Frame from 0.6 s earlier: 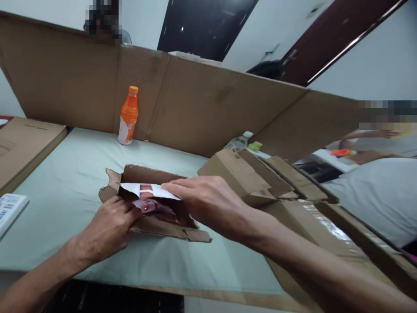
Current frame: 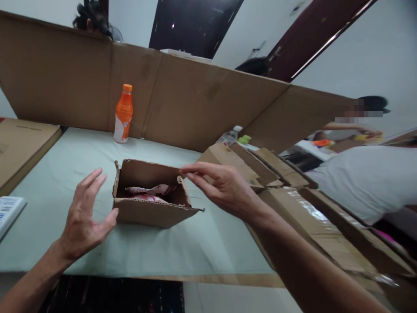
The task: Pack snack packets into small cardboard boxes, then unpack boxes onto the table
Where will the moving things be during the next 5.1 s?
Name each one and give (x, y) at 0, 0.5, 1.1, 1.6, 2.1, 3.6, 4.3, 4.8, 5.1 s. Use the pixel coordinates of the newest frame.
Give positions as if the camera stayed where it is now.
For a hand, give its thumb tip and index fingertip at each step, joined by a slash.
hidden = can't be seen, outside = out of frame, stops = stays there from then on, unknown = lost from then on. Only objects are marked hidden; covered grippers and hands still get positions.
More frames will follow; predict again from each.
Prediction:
small cardboard box: (153, 198) (155, 198) (161, 198) (156, 194) (162, 189) (156, 199) (147, 194) (259, 236) (260, 215)
left hand: (116, 206)/(114, 177) (127, 189)/(128, 172) (129, 208)/(134, 200) (135, 198)/(138, 191) (132, 202)/(140, 202) (132, 190)/(138, 171) (127, 185)/(134, 177) (182, 222)/(186, 198) (164, 232)/(173, 214)
right hand: (181, 176)/(171, 175) (192, 175)/(182, 157) (186, 215)/(173, 194) (175, 210)/(158, 196) (179, 210)/(171, 196) (167, 198)/(158, 181) (166, 215)/(155, 190) (278, 260)/(279, 238) (273, 229)/(283, 218)

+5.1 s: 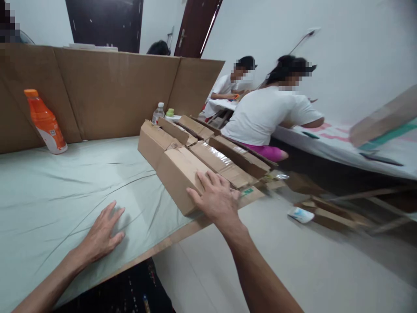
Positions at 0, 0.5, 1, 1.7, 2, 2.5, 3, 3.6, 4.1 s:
small cardboard box: (182, 180) (186, 183) (186, 183) (186, 183) (186, 183) (186, 183) (186, 183) (186, 183) (171, 196)
left hand: (119, 232)/(124, 211) (121, 248)/(124, 226) (125, 277)/(129, 250) (110, 282)/(115, 250) (109, 285)/(115, 251) (111, 284)/(116, 251) (122, 238)/(125, 219) (150, 278)/(158, 248) (114, 253)/(110, 220)
right hand: (193, 187)/(197, 175) (192, 190)/(206, 174) (120, 198)/(119, 185) (137, 239)/(132, 226) (119, 195)/(115, 196) (128, 205)/(127, 211) (186, 256)/(180, 242) (199, 234)/(194, 223) (186, 203)/(183, 200)

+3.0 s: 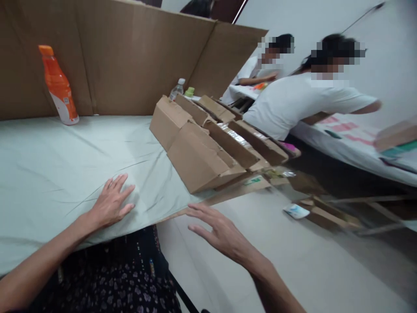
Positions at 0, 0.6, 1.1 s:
small cardboard box: (199, 159) (199, 159) (184, 169)
left hand: (131, 204)/(134, 189) (154, 238)/(163, 216) (124, 214)/(121, 187)
right hand: (189, 223)/(184, 212) (207, 203)/(204, 193) (199, 176)/(195, 173)

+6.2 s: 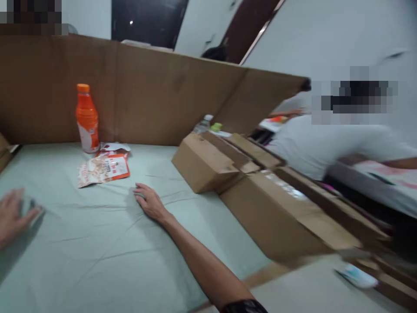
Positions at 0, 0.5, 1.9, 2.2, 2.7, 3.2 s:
cardboard box with torn flap: (208, 163) (210, 166) (139, 249) (126, 246) (126, 250) (133, 257)
white snack packet with brown squares: hidden hidden (233, 131) (151, 169) (139, 167) (139, 167)
red and yellow snack packet: hidden hidden (132, 256) (132, 256) (105, 258) (123, 209)
left hand: (40, 206)/(25, 186) outside/(145, 280) (94, 290)/(76, 215) (81, 285)/(63, 221) (83, 293)/(69, 218) (84, 284)/(71, 217)
right hand: (140, 197)/(134, 193) (214, 153)/(209, 153) (223, 173)/(227, 175) (161, 169)/(160, 173) (121, 252)/(113, 238) (142, 192)/(144, 196)

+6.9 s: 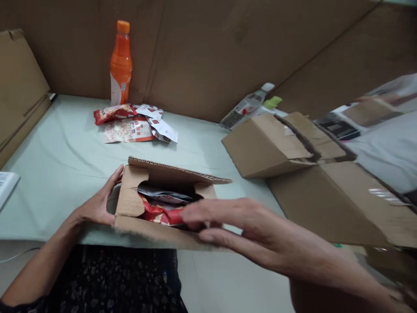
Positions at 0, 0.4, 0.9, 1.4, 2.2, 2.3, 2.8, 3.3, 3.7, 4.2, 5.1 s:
cardboard box with shiny tape: (166, 204) (172, 204) (170, 202) (121, 197) (63, 136) (55, 127) (52, 97) (49, 91) stops
small brown cardboard box: (264, 146) (264, 146) (264, 146) (264, 146) (264, 146) (264, 146) (264, 146) (264, 146) (280, 139) (287, 175) (226, 216)
red pouch and Super Meal pouch bunch: (163, 209) (160, 208) (163, 201) (242, 58) (145, 144) stops
purple and white tissue pack: hidden hidden hidden hidden hidden hidden hidden hidden hidden (270, 168) (216, 215)
left hand: (127, 226)/(122, 165) (126, 223)/(124, 167) (125, 224)/(123, 167) (73, 231)/(72, 172) (50, 168)/(10, 140) (47, 160)/(0, 134) (59, 112)/(19, 99) (99, 164)/(95, 144) (112, 183)/(109, 170) (120, 190)/(115, 168) (164, 232)/(161, 170)
right hand: (199, 226)/(178, 225) (170, 203)/(160, 206) (192, 188)/(172, 197) (246, 83)/(241, 92) (176, 152)/(174, 150) (175, 155)/(173, 153) (170, 162)/(168, 160) (190, 149)/(186, 142) (282, 132)/(293, 132) (273, 182)/(267, 184) (217, 225)/(204, 205)

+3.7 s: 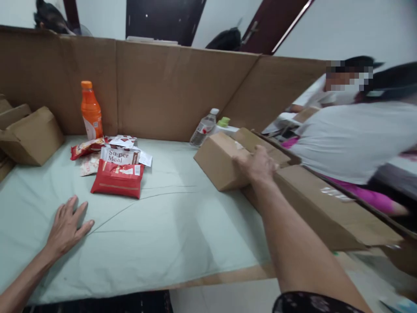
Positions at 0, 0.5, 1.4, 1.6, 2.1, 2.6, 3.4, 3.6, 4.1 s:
small brown cardboard box: (225, 161) (209, 209) (161, 252) (148, 261) (113, 252) (116, 243) (116, 245) (114, 247) (107, 237)
purple and white tissue pack: hidden (221, 188) (184, 245) (186, 251) (170, 167) (128, 182) stops
purple and white tissue pack: hidden (156, 241) (156, 241) (156, 241) (156, 241) (156, 241) (184, 172) (163, 182) (166, 183)
left hand: (89, 220)/(88, 206) (95, 227)/(89, 204) (133, 273)/(129, 202) (127, 274)/(123, 207) (67, 293)/(71, 219) (74, 277)/(80, 212) (80, 281)/(80, 215) (73, 286)/(73, 217) (54, 284)/(54, 216)
right hand: (234, 152)/(243, 150) (225, 203)/(224, 204) (188, 256)/(175, 234) (197, 258)/(179, 235) (168, 163)/(174, 153) (129, 223)/(121, 213) (182, 182)/(186, 162) (162, 191)/(162, 178) (165, 187)/(163, 179)

